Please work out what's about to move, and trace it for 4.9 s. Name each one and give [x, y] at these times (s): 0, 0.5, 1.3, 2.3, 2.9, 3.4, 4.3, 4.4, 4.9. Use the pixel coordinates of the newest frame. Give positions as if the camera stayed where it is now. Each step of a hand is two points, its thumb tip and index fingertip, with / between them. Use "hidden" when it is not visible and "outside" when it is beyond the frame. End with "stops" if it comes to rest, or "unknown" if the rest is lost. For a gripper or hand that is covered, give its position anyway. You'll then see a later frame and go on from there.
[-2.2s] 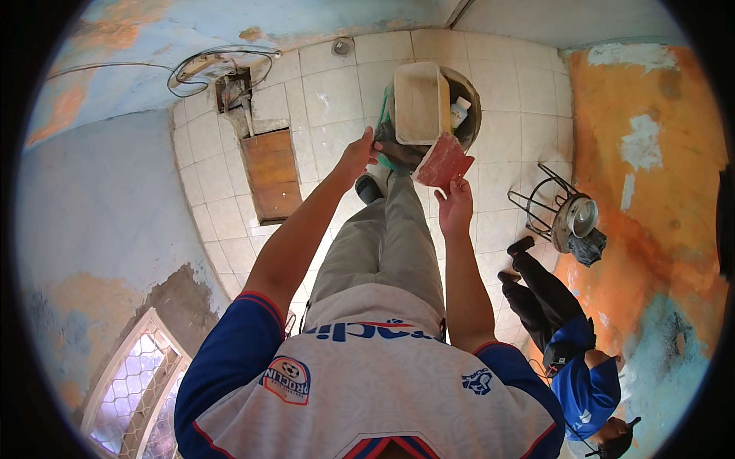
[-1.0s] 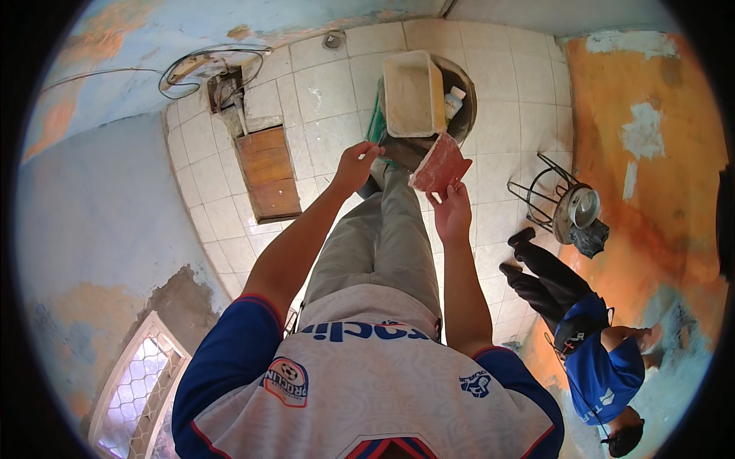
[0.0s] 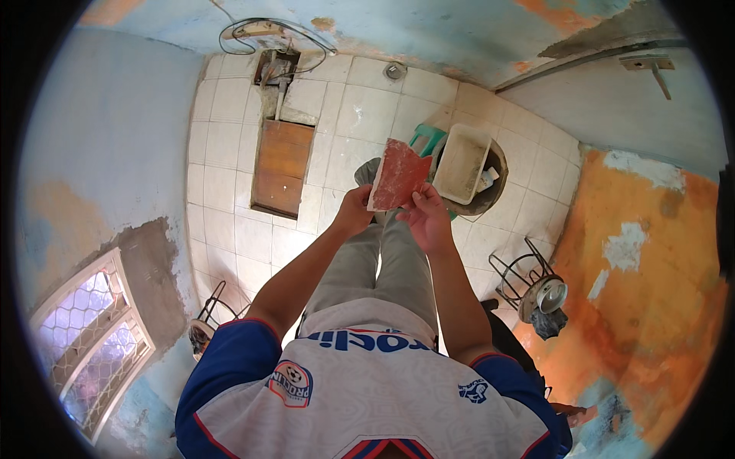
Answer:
red plastic scraper: [400, 176] [459, 173] [452, 170] [480, 159] [487, 170] [491, 178] [487, 179] [485, 172] [458, 153]
small black plastic bag: [367, 173] [386, 152] [389, 133] [376, 126] [387, 122] [394, 120] [398, 126] stops
rectangular translucent plastic tub: [462, 163] [462, 163] [459, 167] [479, 156] [485, 167] [489, 174] [486, 176] [486, 167] [454, 144]
left hand: [384, 202]/[385, 197] [375, 180]/[371, 177] [369, 153]/[362, 159] [375, 145]/[363, 147] [388, 142]/[376, 141] [394, 142]/[384, 141] [370, 193]/[362, 185] [379, 180]/[372, 174] [436, 150]/[438, 130]
right hand: [420, 193]/[417, 187] [474, 190]/[475, 186] [468, 184]/[484, 182] [491, 175]/[487, 177] [497, 186]/[493, 188] [499, 192]/[496, 194] [498, 197]/[494, 195] [497, 190]/[495, 186] [471, 169]/[471, 163]

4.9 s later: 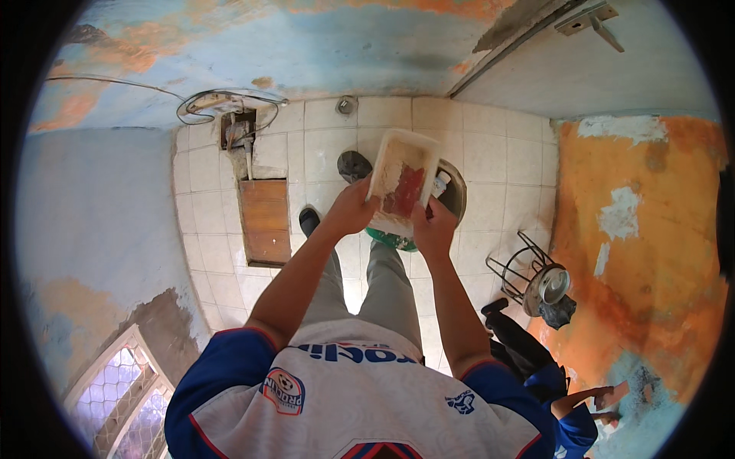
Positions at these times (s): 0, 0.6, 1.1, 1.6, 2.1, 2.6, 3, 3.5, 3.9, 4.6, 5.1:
red plastic scraper: [404, 190] [385, 211] [365, 234] [372, 232] [372, 227] [374, 228] [372, 228] [376, 232] [387, 223] [392, 227] hidden
rectangular translucent plastic tub: [402, 180] [373, 203] [352, 227] [357, 226] [358, 220] [362, 220] [359, 219] [364, 228] [378, 230] [383, 229] [400, 243]
small plastic bottle with blue label: [440, 184] [440, 184] [438, 193] [443, 199] [442, 206] [434, 214] [432, 217] [437, 218] [437, 215] [446, 220] [429, 209]
white bottle cap: [444, 177] [444, 177] [448, 178] [448, 184] [444, 190] [432, 196] [432, 198] [443, 198] stops
left hand: [379, 196]/[380, 174] [353, 223]/[351, 207] [339, 250]/[340, 237] [343, 245]/[345, 233] [344, 239]/[346, 228] [346, 238]/[348, 227] [344, 238]/[346, 227] [360, 247]/[359, 238] [379, 247]/[376, 244] [392, 246]/[383, 245] [422, 229]/[412, 197]
right hand: [419, 205]/[420, 197] [444, 203]/[446, 208] [428, 181]/[446, 185] [435, 191]/[447, 185] [433, 183]/[443, 183] [429, 186]/[431, 187] [421, 190]/[433, 187] [437, 192]/[446, 191] [439, 194]/[448, 191] [443, 197]/[450, 191] [441, 191]/[444, 187]

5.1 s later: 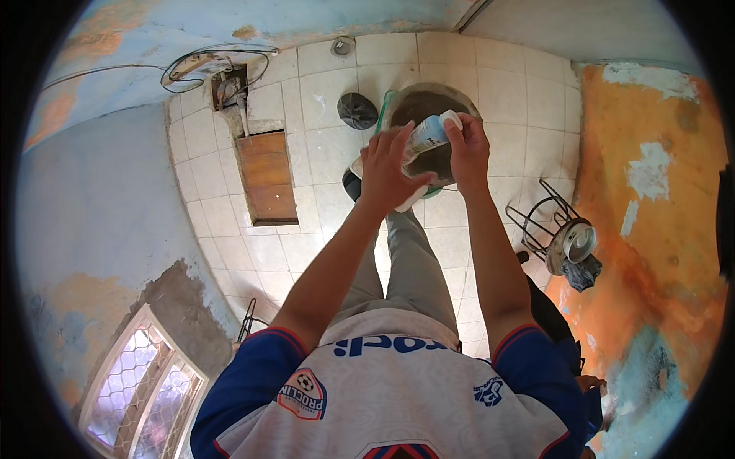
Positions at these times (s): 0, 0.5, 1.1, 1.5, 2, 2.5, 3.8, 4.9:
small plastic bottle with blue label: [426, 135] [417, 137] [407, 166] [415, 154] [404, 133] [428, 124] [422, 132] [401, 150]
white bottle cap: [450, 122] [446, 131] [448, 156] [449, 143] [471, 133] [477, 149] [472, 157] [460, 163]
left hand: [427, 169]/[411, 129] [410, 156]/[416, 125] [396, 177]/[407, 162] [404, 169]/[416, 151] [398, 151]/[412, 125] [417, 125]/[428, 116] [411, 128]/[413, 128] [397, 164]/[400, 134]
right hand: [447, 121]/[451, 118] [444, 133]/[448, 127] [456, 170]/[447, 147] [453, 151]/[452, 124] [473, 144]/[470, 124] [476, 155]/[482, 140] [471, 163]/[477, 150] [459, 168]/[464, 155]

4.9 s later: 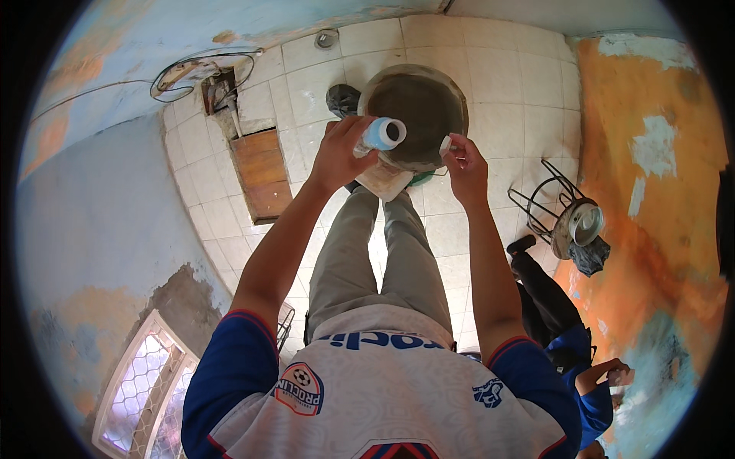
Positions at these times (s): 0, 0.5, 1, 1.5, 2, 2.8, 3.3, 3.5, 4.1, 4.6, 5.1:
rectangular translucent plastic tub: [385, 179] [373, 165] [372, 165] [367, 165] [370, 166] stops
small plastic bottle with blue label: [377, 137] [328, 173] [328, 173] [325, 170] [326, 170] [331, 174] [338, 177] [340, 178] [344, 176] [332, 167] [326, 168]
white bottle cap: [446, 146] [405, 189] [394, 187] [394, 179] [398, 184] [400, 183] [403, 186] stops
left hand: [374, 152]/[374, 120] [323, 189]/[322, 161] [323, 189]/[324, 163] [321, 189]/[320, 163] [322, 188]/[321, 164] [324, 190]/[326, 166] [329, 193]/[334, 169] [331, 193]/[336, 170] [332, 189]/[340, 167] [321, 180]/[329, 159] [314, 182]/[322, 162]
right hand: [444, 152]/[450, 137] [404, 195]/[406, 181] [392, 191]/[395, 178] [392, 183]/[395, 171] [396, 188]/[401, 174] [400, 187]/[405, 175] [403, 190]/[409, 179] [404, 190]/[410, 179] [406, 193]/[412, 182] [404, 194]/[411, 183] [401, 194]/[406, 184]

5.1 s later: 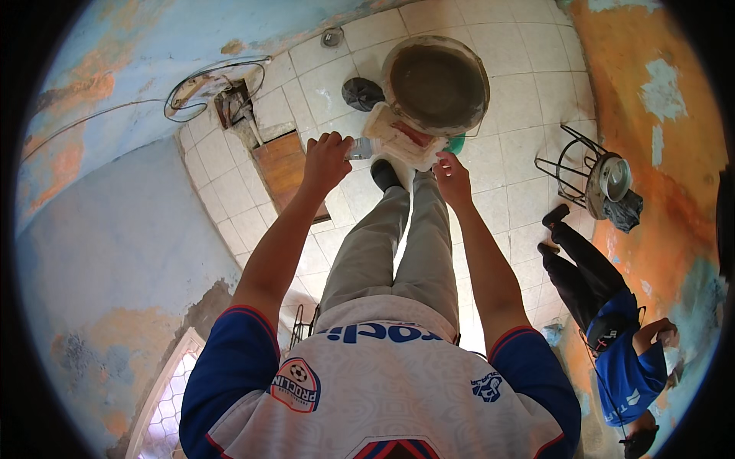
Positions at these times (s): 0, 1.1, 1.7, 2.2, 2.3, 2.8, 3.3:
red plastic scraper: [411, 133] [408, 132] [407, 132] [405, 131] [404, 130] [390, 126] [390, 126]
rectangular translucent plastic tub: [405, 137] [400, 135] [398, 134] [395, 134] [395, 133] [379, 128] [379, 128]
small plastic bottle with blue label: [356, 148] [344, 145] [348, 143] [352, 144] [353, 144] [370, 147] [370, 157]
white bottle cap: [435, 161] [431, 157] [430, 154] [429, 149] [428, 148] [413, 136] [391, 145]
left hand: [346, 164]/[351, 142] [335, 159]/[339, 137] [338, 159]/[343, 136] [344, 161]/[345, 135] [346, 161]/[347, 136] [365, 166]/[361, 142] [367, 176]/[370, 147]
right hand: [434, 165]/[438, 155] [431, 161]/[435, 151] [430, 158]/[433, 148] [429, 155]/[431, 142] [428, 154]/[430, 140] [416, 144]/[416, 128] [404, 149]/[394, 135]

